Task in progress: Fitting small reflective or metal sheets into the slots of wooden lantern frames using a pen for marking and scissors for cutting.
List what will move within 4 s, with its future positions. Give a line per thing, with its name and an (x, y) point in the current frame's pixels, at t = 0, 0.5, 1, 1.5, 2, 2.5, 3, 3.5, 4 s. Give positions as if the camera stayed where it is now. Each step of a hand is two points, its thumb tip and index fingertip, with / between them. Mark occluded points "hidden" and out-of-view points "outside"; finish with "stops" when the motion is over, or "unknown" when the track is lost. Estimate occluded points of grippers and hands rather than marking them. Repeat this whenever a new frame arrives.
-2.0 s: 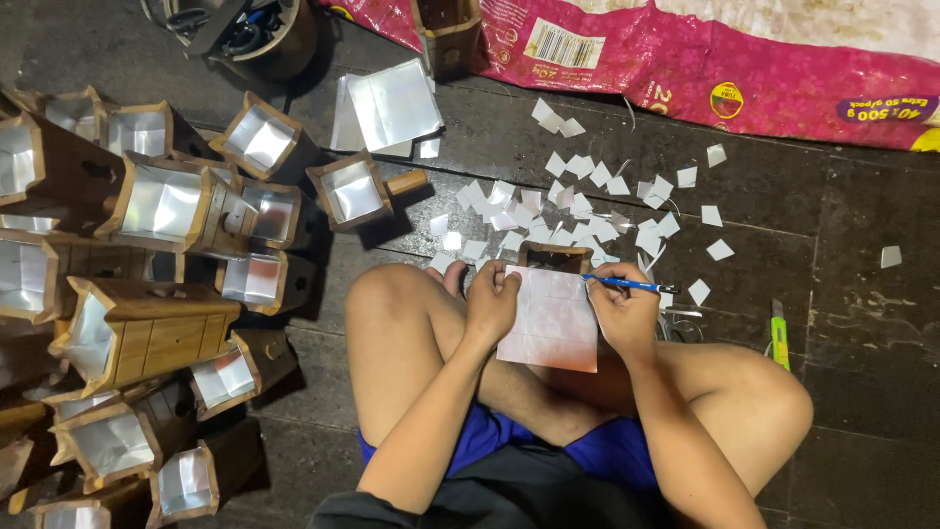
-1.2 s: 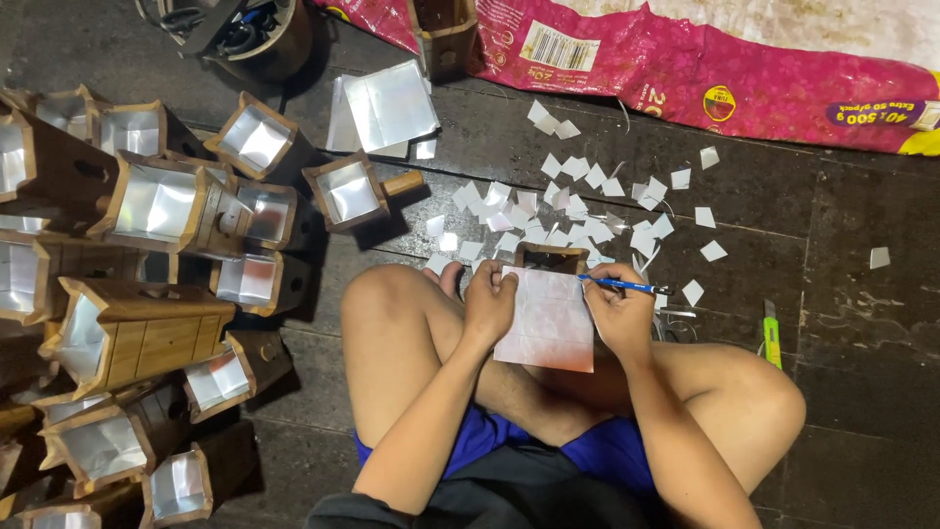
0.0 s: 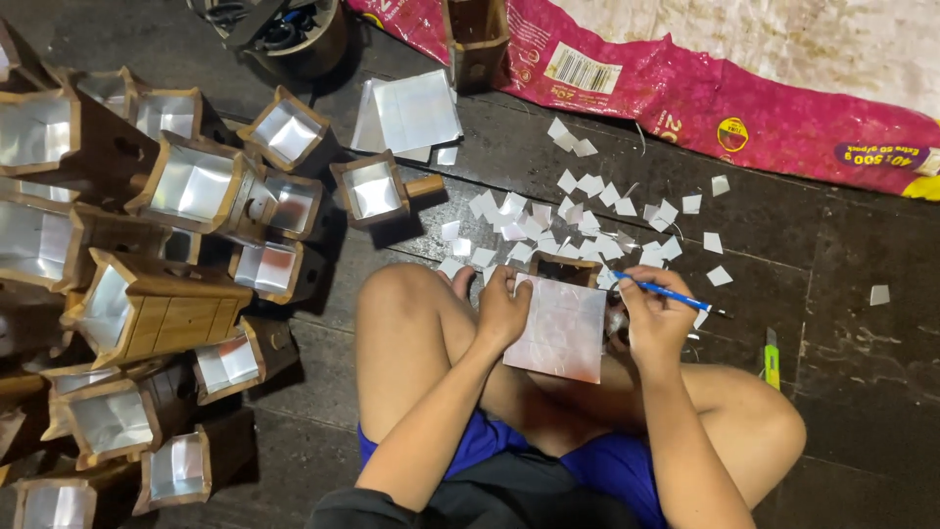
square reflective metal sheet: (558, 328) (556, 331) (555, 332) (555, 331) (556, 333) (564, 286) (580, 264) (582, 259) (582, 254)
blue pen: (665, 292) (585, 289) (581, 288) (584, 285) (581, 281) (643, 315) (646, 309) (643, 321) (641, 315)
left hand: (524, 281)/(521, 277) (526, 280)/(522, 273) (527, 281)/(522, 274) (527, 281)/(522, 274) (528, 279)/(524, 273) (528, 250)/(529, 235) (539, 284)/(526, 256) (531, 285)/(527, 267) (535, 282)/(529, 273)
right hand: (624, 280)/(637, 282) (551, 288)/(558, 284) (547, 288)/(553, 285) (548, 284)/(553, 279) (552, 279)/(557, 275) (591, 326)/(599, 297) (603, 295)/(610, 305) (604, 310)/(608, 308) (604, 305)/(607, 301)

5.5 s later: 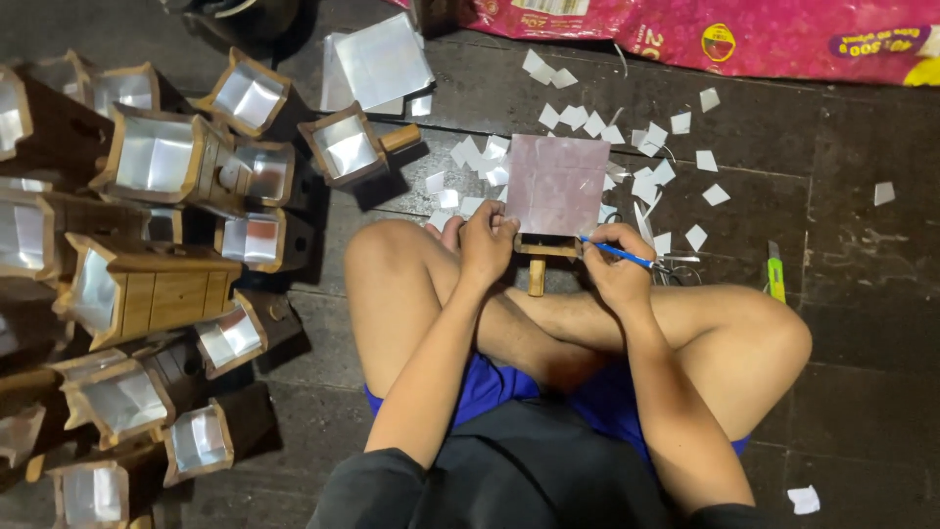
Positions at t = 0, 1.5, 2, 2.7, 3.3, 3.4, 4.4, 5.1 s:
blue pen: (620, 253) (623, 255) (622, 255) (622, 253) (619, 252) (620, 252) (618, 252) (569, 239)
right hand: (587, 247)/(591, 240) (589, 243)/(595, 240) (585, 243)/(592, 240) (586, 240)/(593, 238) (587, 241)/(592, 238) (585, 241)/(591, 239) (584, 243)/(588, 239) (533, 229)/(537, 230)

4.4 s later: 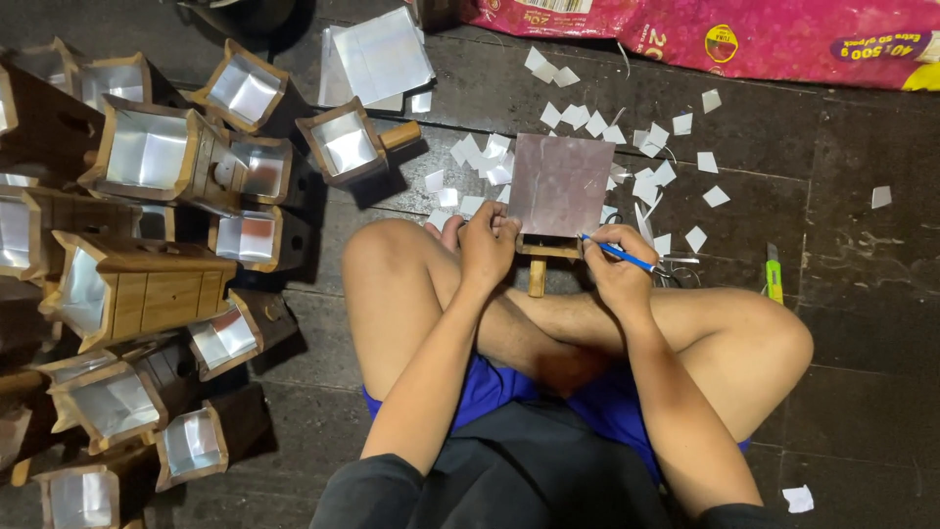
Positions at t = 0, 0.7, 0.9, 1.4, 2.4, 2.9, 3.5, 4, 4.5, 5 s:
square reflective metal sheet: (560, 185) (558, 181) (555, 179) (554, 178) (557, 179) (637, 177) (690, 200) (614, 243) (582, 240) (558, 246)
blue pen: (621, 254) (573, 240) (563, 243) (561, 241) (668, 198) (738, 179) (795, 241) (659, 309) (600, 311) (584, 311)
wooden lantern frame with peg handle: (549, 242) (549, 242) (549, 242) (549, 242) (549, 242) (549, 242) (543, 204) (529, 219) (537, 196) (537, 196)
left hand: (514, 224)/(510, 219) (513, 224)/(509, 216) (512, 222)/(507, 212) (512, 222)/(509, 213) (509, 219)/(506, 207) (532, 184)/(506, 163) (525, 218)/(529, 150) (526, 195)/(545, 171) (555, 204)/(536, 180) (543, 211)/(533, 176)
right hand: (587, 244)/(591, 240) (536, 229)/(541, 230) (530, 235)/(533, 234) (528, 232)/(530, 233) (640, 186)/(627, 171) (680, 166)/(677, 186) (744, 220)/(750, 258) (656, 277)/(653, 316) (612, 277)/(594, 322) (582, 280)/(578, 326)

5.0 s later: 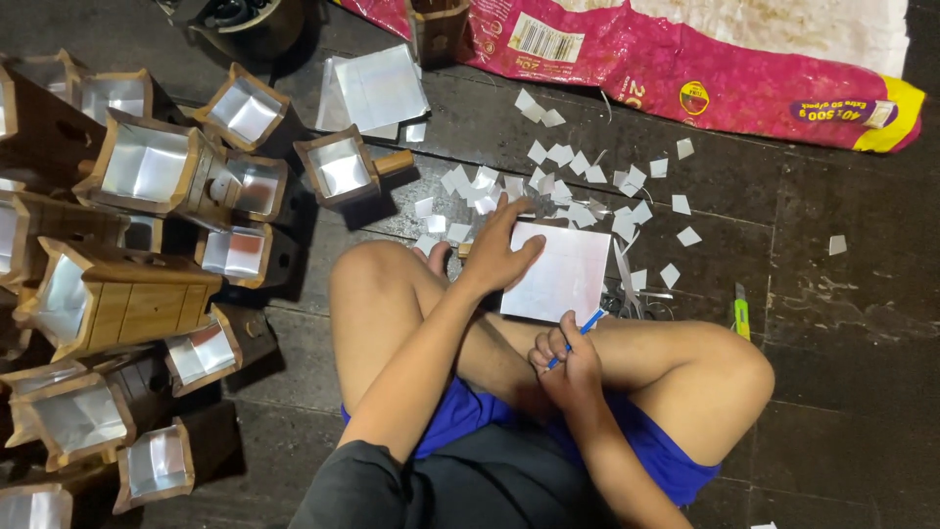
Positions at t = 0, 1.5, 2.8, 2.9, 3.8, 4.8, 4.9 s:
square reflective metal sheet: (557, 273) (544, 277) (536, 280) (536, 281) (536, 279) (544, 255) (546, 256)
blue pen: (579, 336) (650, 277) (618, 245) (618, 245) (618, 243) (631, 247) (637, 248)
left hand: (544, 239)/(535, 207) (514, 262)/(507, 248) (505, 247)/(500, 229) (505, 247)/(496, 232) (503, 245)/(497, 236) (499, 243)/(489, 230) (502, 251)/(491, 241)
right hand: (577, 307)/(573, 351) (614, 268)/(633, 251) (575, 258)/(579, 248) (576, 257)/(579, 246) (574, 254)/(576, 245) (580, 260)/(586, 248) (586, 255)/(592, 243)

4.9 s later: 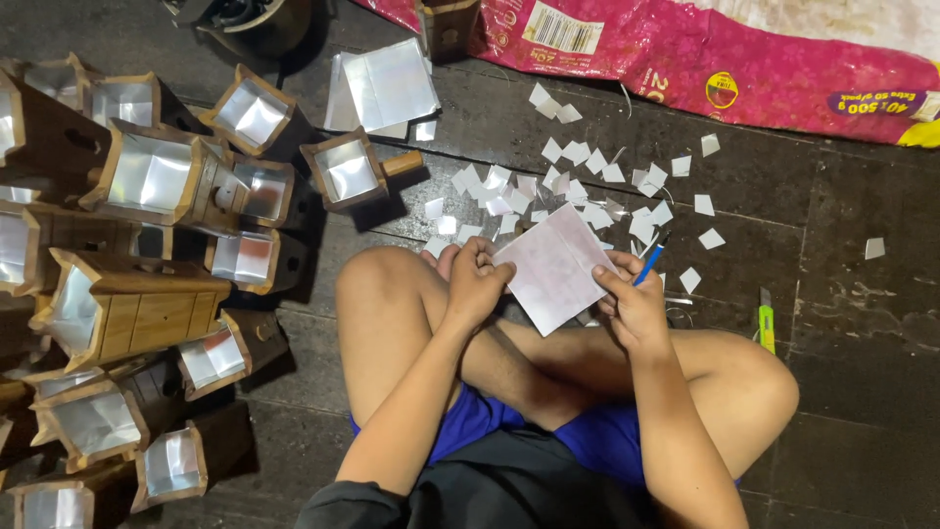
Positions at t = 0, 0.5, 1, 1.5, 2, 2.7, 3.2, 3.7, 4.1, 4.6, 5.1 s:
square reflective metal sheet: (554, 270) (552, 290) (553, 299) (549, 298) (577, 298) (549, 300) stops
blue pen: (649, 264) (641, 259) (636, 261) (636, 260) (660, 277) (629, 263) (628, 263) (630, 263) (630, 267) (649, 279) (629, 270)
left hand: (508, 265)/(498, 254) (513, 268)/(507, 249) (516, 264)/(514, 249) (516, 262)/(503, 247) (482, 239)/(491, 240) (512, 262)/(506, 255) stops
right hand: (596, 271)/(602, 258) (592, 266)/(601, 249) (586, 268)/(594, 252) (592, 266)/(594, 263) (619, 273)/(628, 262) (587, 272)/(589, 259) (585, 270)/(589, 258) (583, 270)/(590, 261) (583, 271)/(587, 265) (644, 249)/(622, 251) (590, 266)/(595, 258)

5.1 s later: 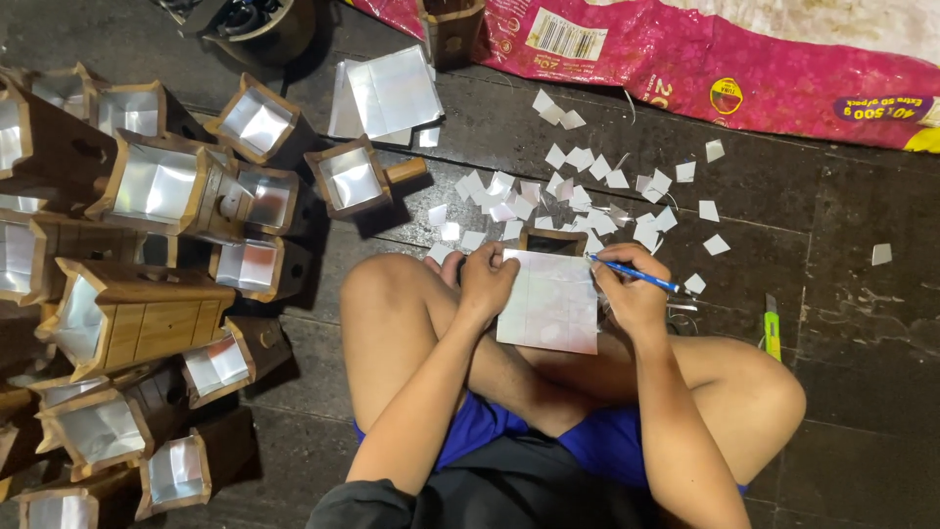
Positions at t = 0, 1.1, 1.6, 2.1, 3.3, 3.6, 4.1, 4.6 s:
blue pen: (633, 273) (626, 271) (627, 269) (627, 268) (631, 266) (632, 266) (637, 268) (611, 264)
right hand: (593, 270)/(598, 261) (586, 269)/(588, 260) (587, 266)/(589, 258) (585, 265)/(589, 257) (586, 265)/(588, 257) (586, 267)/(588, 257) (592, 261)/(593, 253) (564, 251)/(573, 248)

